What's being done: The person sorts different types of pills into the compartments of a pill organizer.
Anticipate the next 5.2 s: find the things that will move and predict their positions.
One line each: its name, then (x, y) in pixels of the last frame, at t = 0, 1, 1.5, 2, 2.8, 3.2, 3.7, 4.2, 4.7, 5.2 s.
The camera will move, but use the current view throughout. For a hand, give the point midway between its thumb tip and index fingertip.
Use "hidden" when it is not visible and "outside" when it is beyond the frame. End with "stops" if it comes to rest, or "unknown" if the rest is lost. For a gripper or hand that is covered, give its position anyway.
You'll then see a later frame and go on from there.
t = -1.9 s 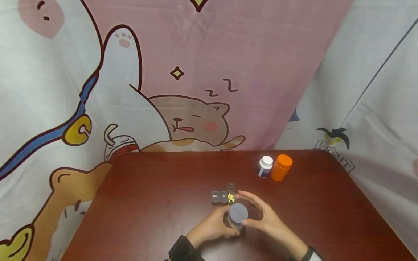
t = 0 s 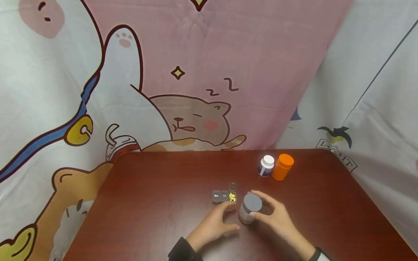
pill jar with gray lid: (250, 208) (301, 181) stops
left hand: (238, 219) (229, 213) (223, 203) (222, 200) (222, 201) (218, 199) stops
right hand: (251, 203) (310, 174) (287, 170) (233, 188) (232, 210) (229, 203) (223, 200) (224, 200) (222, 197) (222, 183)

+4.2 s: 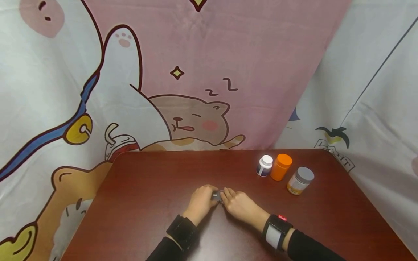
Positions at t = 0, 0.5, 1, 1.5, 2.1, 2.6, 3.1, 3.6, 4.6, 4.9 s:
white pill bottle with dark label: (265, 167) (265, 167) (265, 167) (265, 167) (261, 170) (260, 171) (252, 190) (238, 216) (233, 224) (234, 224)
white bottle cap: (267, 159) (267, 159) (267, 159) (267, 159) hidden hidden (255, 181) (242, 209) (235, 219) (237, 219)
left hand: (216, 199) (216, 200) (216, 201) (215, 201) (216, 199) (214, 201) (227, 212) (235, 220) (239, 228) (239, 228)
right hand: (222, 199) (221, 197) (221, 183) (226, 180) (265, 163) (267, 163) (256, 182) (241, 210) (232, 222) (232, 222)

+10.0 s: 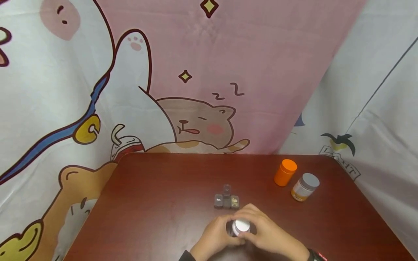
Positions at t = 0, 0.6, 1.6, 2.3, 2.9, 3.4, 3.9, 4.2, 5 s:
white pill bottle with dark label: (239, 230) (240, 229) (240, 229) (240, 229) (240, 230) (239, 226) (243, 207) (240, 200) (236, 199)
white bottle cap: (242, 225) (260, 219) (282, 219) (285, 223) stops
left hand: (243, 236) (243, 235) (243, 235) (237, 233) (217, 206) (221, 202) stops
right hand: (233, 231) (254, 222) (279, 224) (282, 226) (243, 230) (237, 229) (241, 206) (240, 203) (235, 200)

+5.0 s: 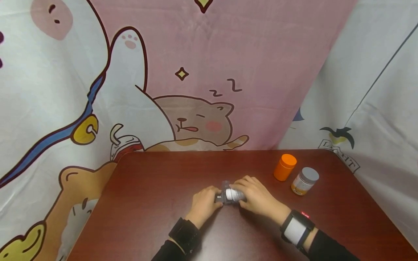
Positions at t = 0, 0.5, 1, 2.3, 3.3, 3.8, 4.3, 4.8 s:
white pill bottle with dark label: (236, 196) (234, 195) (234, 195) (251, 218) (250, 224) stops
white bottle cap: (287, 217) (287, 217) (287, 217) (287, 217) (287, 217) (286, 218) (288, 216) (277, 209)
left hand: (221, 202) (221, 202) (221, 202) (221, 202) (220, 199) (243, 221) (254, 227) (253, 228)
right hand: (234, 196) (234, 196) (233, 196) (249, 217) (254, 223) (280, 220) (284, 219) (273, 210)

